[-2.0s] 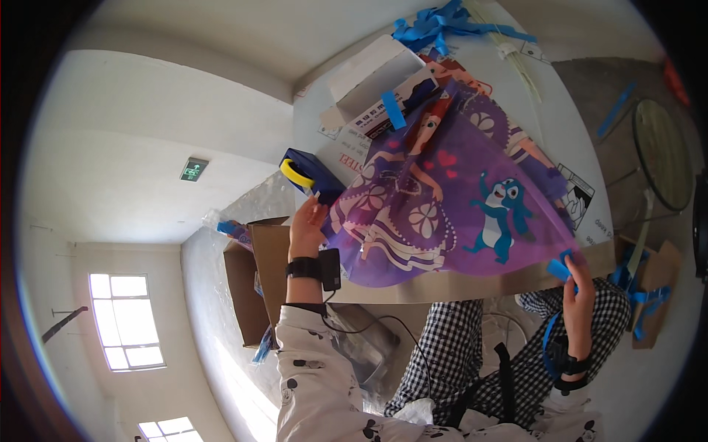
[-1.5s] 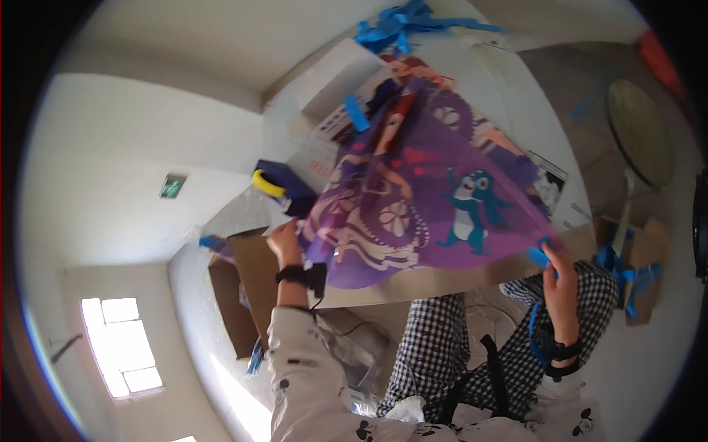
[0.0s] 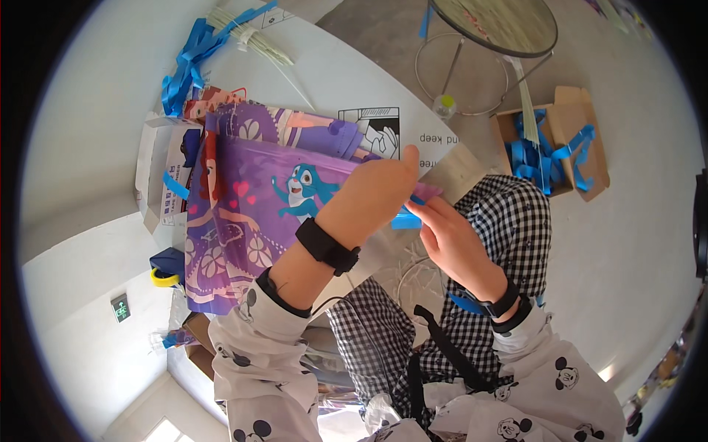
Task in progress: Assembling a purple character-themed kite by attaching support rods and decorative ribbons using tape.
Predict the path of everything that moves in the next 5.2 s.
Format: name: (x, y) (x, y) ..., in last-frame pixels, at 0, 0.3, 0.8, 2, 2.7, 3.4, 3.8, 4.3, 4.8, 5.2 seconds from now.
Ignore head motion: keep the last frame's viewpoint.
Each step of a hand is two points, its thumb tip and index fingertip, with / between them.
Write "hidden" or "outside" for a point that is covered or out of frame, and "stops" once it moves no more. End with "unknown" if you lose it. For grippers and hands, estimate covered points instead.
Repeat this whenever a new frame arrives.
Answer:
purple princess kite: (246, 212) (253, 212) (253, 212) (253, 212) (253, 212) (312, 153) (299, 191) (290, 220) (300, 219) (302, 217)
long blue ribbon: (407, 218) (410, 218) (409, 214) (464, 372) (326, 380) (314, 373) (299, 357) (308, 352) (304, 338) (309, 340)
left hand: (406, 189)/(404, 166) (406, 185)/(409, 163) (386, 183)/(378, 155) (399, 339)/(393, 310) outside (293, 355)/(290, 356) (271, 340)/(274, 339) (280, 326)/(282, 324) (281, 321)/(282, 321) (282, 319)/(281, 320)
right hand: (424, 229)/(411, 200) (424, 228)/(411, 199) (428, 222)/(418, 204) (486, 388)/(494, 366) (316, 385)/(294, 372) (399, 196)/(385, 173) (273, 306)/(251, 290) (301, 308)/(298, 301) (279, 307)/(274, 303) (279, 304)/(274, 300)

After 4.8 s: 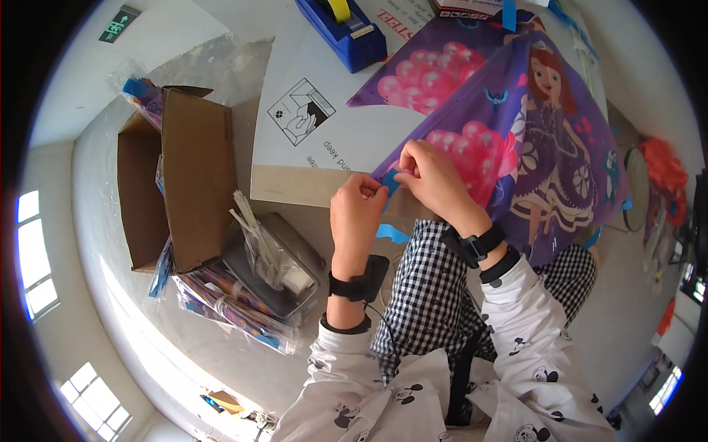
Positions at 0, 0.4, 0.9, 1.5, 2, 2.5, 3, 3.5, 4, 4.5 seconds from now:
purple princess kite: (525, 149) (525, 150) (526, 151) (528, 146) (535, 143) (534, 152) (534, 153) (536, 153) (537, 150) (537, 138)
long blue ribbon: (391, 230) (391, 236) (391, 235) (378, 233) (371, 223) (378, 195) (384, 189) (385, 186) (389, 178) (397, 180)
left hand: (384, 189)/(376, 190) (382, 189)/(372, 188) (382, 190)/(373, 188) (361, 187)/(352, 186) (363, 183)/(353, 184) (374, 188)/(365, 186) (379, 187)/(368, 186) (383, 194)/(370, 188) (384, 201)/(392, 186) (387, 202)/(395, 189)
right hand: (400, 174)/(408, 166) (401, 172)/(410, 164) (401, 174)/(411, 163) (387, 165)/(388, 159) (389, 160)/(388, 153) (394, 174)/(401, 165) (394, 171)/(405, 160) (397, 170)/(407, 161) (399, 169)/(408, 162) (386, 37)/(396, 27)

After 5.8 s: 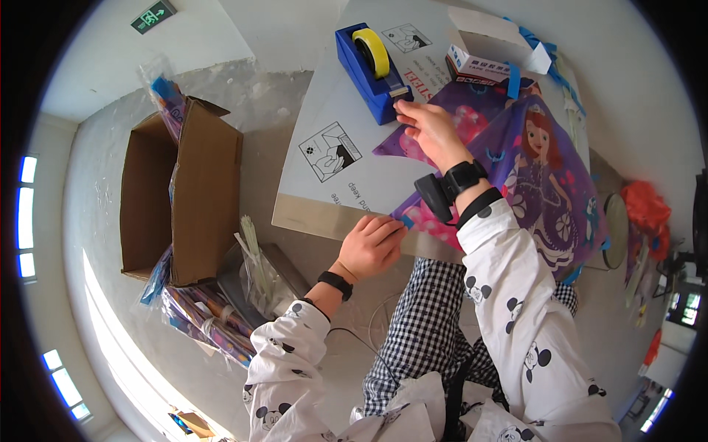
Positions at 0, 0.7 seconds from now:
right hand: (399, 103)/(396, 106) (413, 175)/(410, 176)

